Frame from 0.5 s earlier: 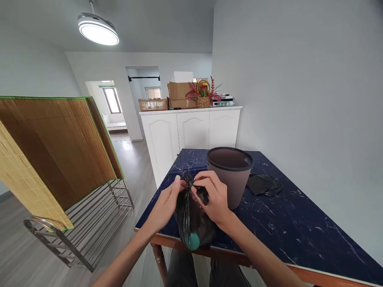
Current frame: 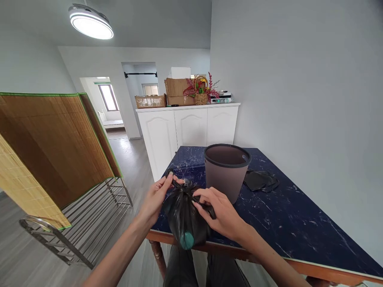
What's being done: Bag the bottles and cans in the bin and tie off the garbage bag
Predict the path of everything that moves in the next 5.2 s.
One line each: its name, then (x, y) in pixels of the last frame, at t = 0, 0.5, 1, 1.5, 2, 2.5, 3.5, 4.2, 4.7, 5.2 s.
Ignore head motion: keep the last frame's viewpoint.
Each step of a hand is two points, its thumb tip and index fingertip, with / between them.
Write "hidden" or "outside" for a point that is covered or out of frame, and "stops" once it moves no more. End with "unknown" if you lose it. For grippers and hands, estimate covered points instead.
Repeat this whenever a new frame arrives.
black garbage bag filled with bottles and cans: (187, 216) (191, 220) (232, 231) (312, 188) (301, 193) (297, 189) stops
empty black bin liner: (260, 181) (260, 181) (260, 181) (260, 181) (260, 181) (260, 181) (245, 171) (248, 181) (234, 182) (227, 192)
left hand: (177, 175)/(180, 182) (180, 177)/(187, 185) (170, 184)/(179, 183) (183, 199)/(183, 201) (185, 202)/(184, 204) (184, 202)/(184, 205) (183, 203)/(183, 204) (217, 189)/(219, 183) (209, 181)/(203, 174) (178, 178)/(177, 176)
right hand: (197, 205)/(192, 198) (195, 206)/(194, 197) (244, 199)/(252, 213) (320, 173)/(329, 181) (287, 188)/(293, 190) (275, 188)/(281, 183) (237, 187)/(237, 181) (270, 209)/(260, 199) (249, 203)/(256, 191) (251, 208)/(257, 200)

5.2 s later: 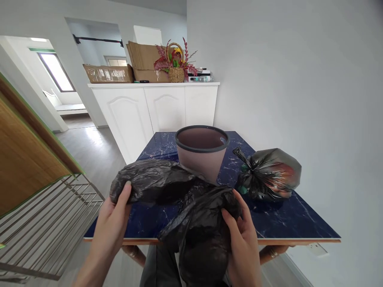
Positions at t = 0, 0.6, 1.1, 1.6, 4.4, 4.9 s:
empty black bin liner: (189, 206) (188, 222) (170, 206) (145, 180) (174, 135) (186, 166)
left hand: (131, 180)/(136, 175) (179, 216)/(167, 232) (116, 175)/(120, 188) outside/(56, 142) unknown
right hand: (226, 205)/(234, 192) (222, 207)/(217, 196) (224, 207)/(216, 203) (235, 198)/(233, 220) (201, 140)/(200, 123) (191, 158)/(192, 151)

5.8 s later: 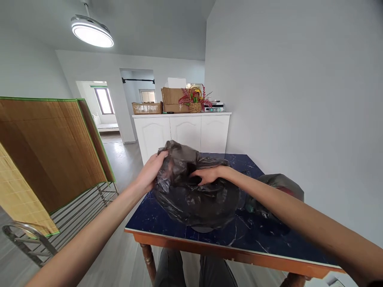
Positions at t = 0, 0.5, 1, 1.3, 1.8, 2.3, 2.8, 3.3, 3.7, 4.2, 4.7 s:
empty black bin liner: (196, 187) (200, 181) (202, 185) (203, 187) (204, 187) (201, 185) (214, 164) (240, 159) (252, 160) stops
mauve plastic waste bin: (202, 209) (202, 209) (202, 209) (202, 209) (202, 209) (201, 201) (214, 174) (239, 169) (249, 170) stops
left hand: (171, 152)/(169, 161) (175, 155)/(175, 163) (176, 170)/(174, 171) (179, 196)/(179, 190) (176, 212)/(179, 209) (192, 207)/(176, 181) (177, 213)/(172, 196) (176, 211)/(173, 201) stops
right hand: (189, 189)/(184, 182) (204, 157)/(201, 156) (223, 169)/(220, 162) (231, 194)/(229, 185) (233, 219)/(225, 210) (210, 200)/(208, 189) (216, 167)/(219, 161) (245, 157)/(246, 152) (247, 157)/(249, 150) (222, 214)/(220, 213) (223, 212)/(221, 213)

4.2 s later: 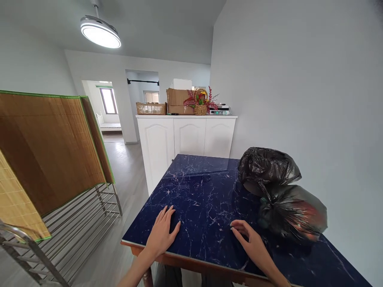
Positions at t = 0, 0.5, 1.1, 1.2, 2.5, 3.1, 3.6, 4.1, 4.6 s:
black garbage bag filled with bottles and cans: (292, 213) (292, 213) (292, 213) (292, 213) (230, 211) (213, 208) (216, 211) (214, 216) (211, 221)
left hand: (179, 222)/(176, 210) (179, 220)/(176, 208) (180, 220)/(179, 210) (180, 220)/(178, 210) (180, 219)/(179, 211) (200, 223)/(201, 218) (197, 215)/(199, 209) (193, 211)/(192, 203) (189, 199)/(185, 194)
right hand: (233, 228)/(230, 225) (235, 225)/(232, 226) (235, 226)/(232, 226) (235, 226)/(233, 226) (222, 229)/(221, 227) (207, 227)/(202, 221) (211, 213)/(209, 211) (217, 209)/(218, 211) (215, 214)/(215, 214)

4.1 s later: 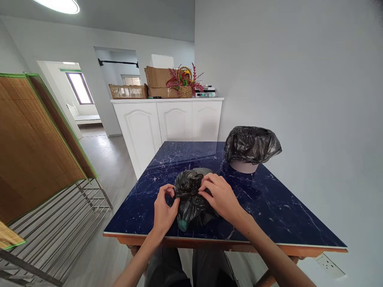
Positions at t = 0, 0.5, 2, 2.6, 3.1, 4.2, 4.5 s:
black garbage bag filled with bottles and cans: (195, 198) (191, 204) (189, 209) (189, 202) (190, 205) (191, 204) (186, 204)
clear water bottle with teal cap: hidden hidden hidden hidden (185, 220) (134, 178) (144, 162)
left hand: (176, 196)/(174, 188) (171, 185)/(167, 181) (176, 244)/(183, 239) (182, 217)/(179, 216) (181, 227)/(176, 236) (118, 164)/(112, 161) (142, 144)/(138, 146)
right hand: (201, 191)/(201, 193) (198, 197)/(198, 196) (206, 231)/(198, 223) (204, 225)/(196, 219) (206, 233)/(204, 236) (238, 203)/(238, 199) (238, 204)/(238, 200)

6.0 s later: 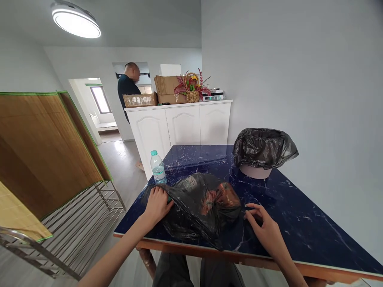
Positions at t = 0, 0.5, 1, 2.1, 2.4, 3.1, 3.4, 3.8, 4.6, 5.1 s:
black garbage bag filled with bottles and cans: (197, 207) (195, 210) (193, 211) (195, 211) (199, 211) (198, 204) (201, 204) (209, 203) (205, 211) (203, 212)
clear water bottle with teal cap: hidden (165, 193) (131, 169) (145, 176) stops
orange soda can: hidden hidden hidden hidden hidden (214, 204) (222, 207) (225, 205) (133, 195) (135, 194)
left hand: (171, 200)/(169, 196) (161, 196)/(150, 199) (125, 154)/(112, 164) (141, 163)/(135, 168) (171, 224)/(167, 232) (200, 210)/(208, 199) (215, 208)/(218, 199) (214, 210)/(233, 195) (138, 197)/(136, 192) (143, 196)/(134, 193)
right hand: (247, 212)/(246, 207) (246, 213)/(246, 208) (246, 213)/(246, 209) (246, 213)/(246, 209) (246, 212)/(246, 209) (227, 212)/(226, 189) (237, 205)/(237, 185) (245, 205)/(243, 186) (246, 211)/(244, 193) (244, 210)/(241, 194)

